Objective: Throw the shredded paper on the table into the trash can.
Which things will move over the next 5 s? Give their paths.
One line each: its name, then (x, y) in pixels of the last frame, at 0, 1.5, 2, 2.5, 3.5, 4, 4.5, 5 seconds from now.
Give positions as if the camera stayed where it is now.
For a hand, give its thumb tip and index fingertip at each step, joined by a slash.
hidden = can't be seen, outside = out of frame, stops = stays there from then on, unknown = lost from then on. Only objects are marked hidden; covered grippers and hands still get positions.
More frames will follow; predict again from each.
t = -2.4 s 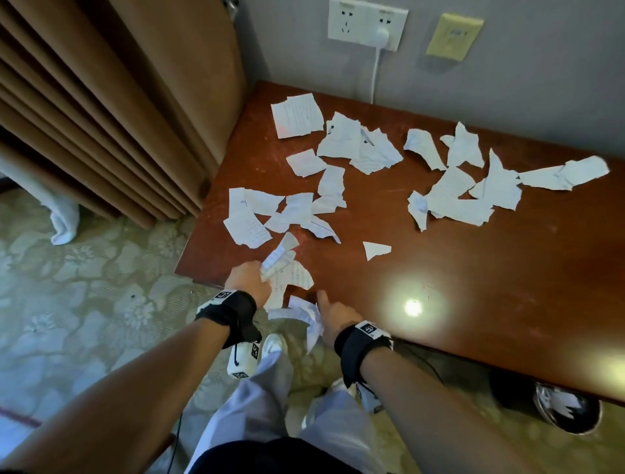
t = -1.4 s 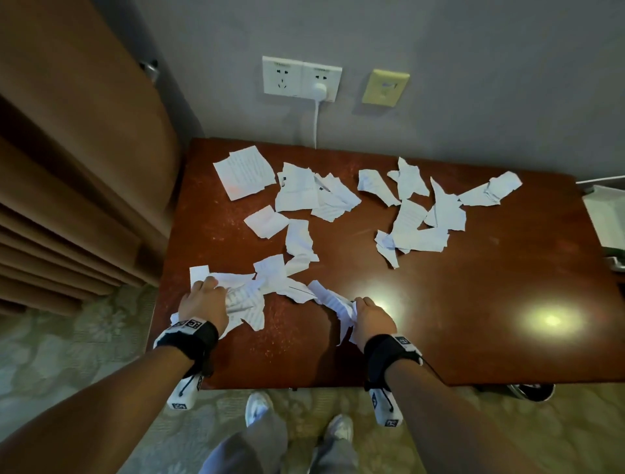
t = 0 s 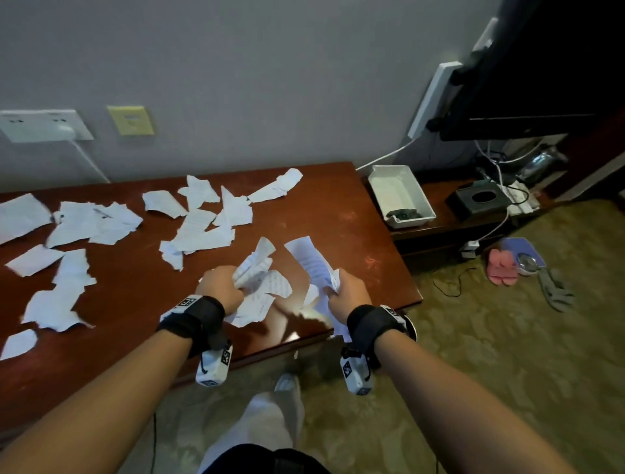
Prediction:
bunch of torn printed paper scraps: (256, 284) (472, 295) (432, 327) (389, 331) (390, 340) (392, 344) stops
bunch of long torn paper strips: (318, 275) (479, 285) (449, 309) (389, 318) (395, 329) (396, 327) (389, 325) (398, 335)
left hand: (239, 290)/(237, 292) (466, 299)/(463, 296) (427, 331)/(423, 328) (389, 341)/(383, 335) (385, 343)/(384, 332) (387, 348)/(384, 340) stops
right hand: (326, 286)/(332, 285) (489, 296)/(484, 291) (459, 315)/(455, 303) (398, 328)/(394, 323) (401, 335)/(389, 318) (408, 346)/(402, 338) (393, 343)/(387, 338) (407, 346)/(393, 338)

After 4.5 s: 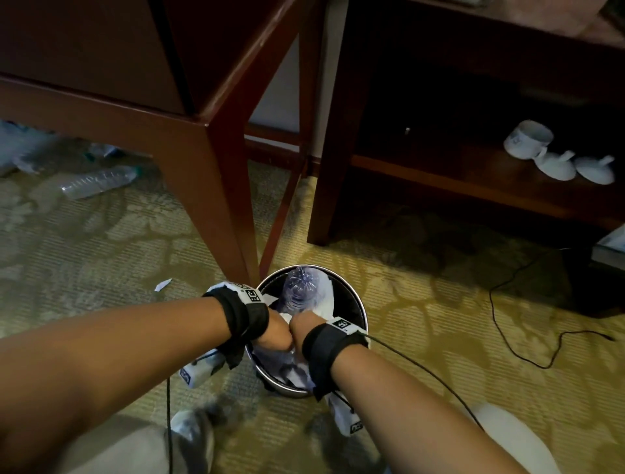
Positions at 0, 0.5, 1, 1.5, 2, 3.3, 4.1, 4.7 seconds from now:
bunch of torn printed paper scraps: (284, 352) (291, 345) (296, 341) (301, 344) (305, 328) (298, 345) (326, 309) (326, 309)
bunch of long torn paper strips: (314, 305) (311, 328) (324, 318) (327, 328) (328, 317) (317, 318) (391, 251) (391, 251)
left hand: (276, 345)/(276, 338) (277, 341)/(276, 335) (281, 314)/(295, 315) (287, 345)/(282, 346) (278, 352)/(278, 344) (257, 378)/(264, 363) (307, 311)/(309, 305) unknown
right hand: (296, 343)/(295, 329) (316, 364)/(299, 330) (337, 359)/(334, 336) (313, 392)/(328, 385) (309, 376)/(312, 367) (313, 352)/(314, 340) (350, 323)/(340, 314) unknown

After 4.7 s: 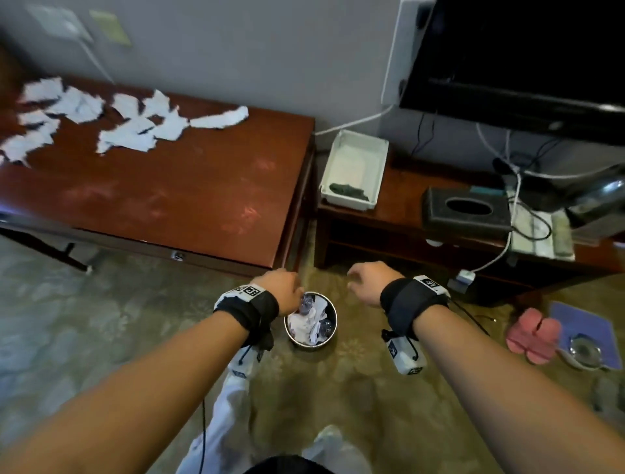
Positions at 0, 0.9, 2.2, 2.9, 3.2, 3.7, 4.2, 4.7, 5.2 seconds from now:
handful of torn white paper pieces: (128, 136) (128, 136) (139, 133) (143, 144) (140, 145) (126, 128) (133, 148) (157, 117) (160, 128)
handful of jagged white paper scraps: (170, 126) (170, 126) (170, 126) (168, 147) (165, 150) (208, 123) (200, 143) (188, 151) (179, 146)
left hand: (301, 288)/(294, 286) (90, 181)/(97, 177) (123, 136)/(133, 119) (123, 144)/(139, 131) (120, 140)/(135, 138) (123, 128)/(126, 132) (125, 138)/(131, 133) (146, 113)/(155, 87) (147, 121)/(154, 117)
right hand: (347, 282)/(347, 272) (164, 166)/(178, 156) (143, 129)/(155, 123) (157, 145)/(160, 141) (147, 154)/(156, 141) (193, 115)/(202, 119) (190, 136)/(198, 130) (179, 140)/(185, 138) (175, 132)/(179, 129)

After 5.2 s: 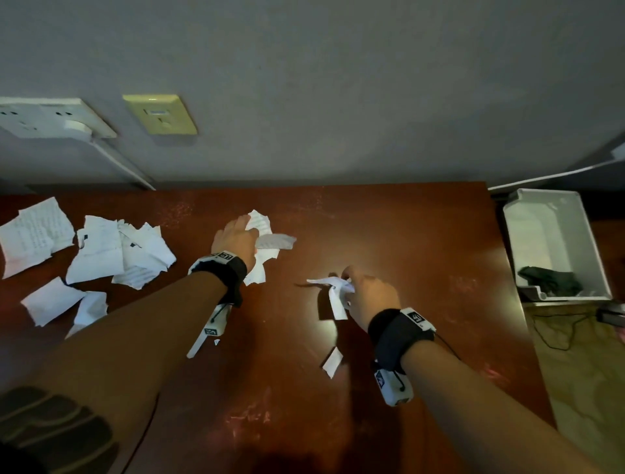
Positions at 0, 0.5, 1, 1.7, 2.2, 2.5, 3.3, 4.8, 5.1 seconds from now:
handful of torn white paper pieces: (263, 248) (264, 275) (230, 329) (90, 379) (68, 394) outside outside outside (61, 319)
handful of jagged white paper scraps: (338, 293) (338, 386) (331, 384) (172, 353) (180, 360) (175, 362) (184, 357) (67, 350) (91, 378)
left hand: (249, 250)/(253, 237) (246, 275)/(252, 259) (213, 336)/(216, 321) (81, 400)/(75, 355) (55, 388)/(56, 377) outside outside outside (51, 325)/(59, 289)
right hand: (349, 289)/(343, 275) (342, 374)/(324, 360) (347, 373)/(326, 359) (190, 352)/(189, 324) (200, 361)/(195, 330) (192, 359)/(191, 335) (201, 357)/(204, 336) (93, 343)/(90, 318) (121, 372)/(115, 348)

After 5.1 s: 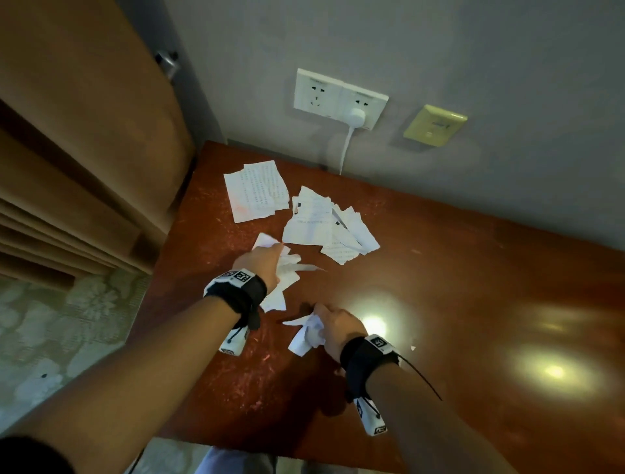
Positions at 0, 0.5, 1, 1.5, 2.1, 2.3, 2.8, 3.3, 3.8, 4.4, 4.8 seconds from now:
handful of torn white paper pieces: (281, 273) (272, 277) (281, 304) (527, 407) outside outside outside (568, 468) (511, 436) (509, 434) (494, 431)
handful of jagged white paper scraps: (309, 332) (366, 357) (522, 468) outside outside outside outside outside (520, 435) (528, 440) (506, 431)
left hand: (275, 276)/(280, 246) (273, 280)/(275, 266) (272, 316)/(279, 305) (532, 417)/(530, 409) outside outside outside (563, 473)/(551, 457) (508, 445)/(503, 434) (512, 444)/(509, 446) (506, 454)/(496, 441)
right hand: (328, 334)/(317, 311) (381, 361)/(380, 349) outside/(541, 471) outside outside outside outside outside (517, 443)/(512, 432) (518, 464)/(518, 437) (507, 452)/(502, 429)

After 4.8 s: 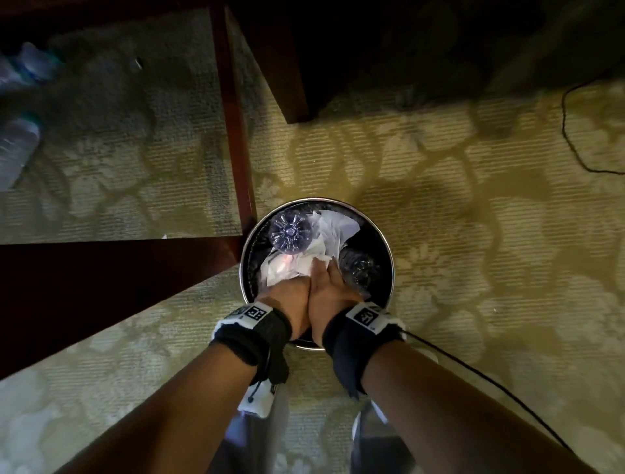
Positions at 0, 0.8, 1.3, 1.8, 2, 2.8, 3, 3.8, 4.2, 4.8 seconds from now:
handful of torn white paper pieces: (290, 267) (311, 277) (311, 277) (311, 277) hidden hidden hidden hidden hidden hidden
handful of jagged white paper scraps: (316, 259) (330, 264) (330, 264) (330, 264) hidden hidden hidden hidden hidden hidden
left hand: (311, 306)/(309, 285) (312, 331)/(314, 295) unknown
right hand: (318, 300)/(319, 257) (332, 344)/(324, 282) unknown

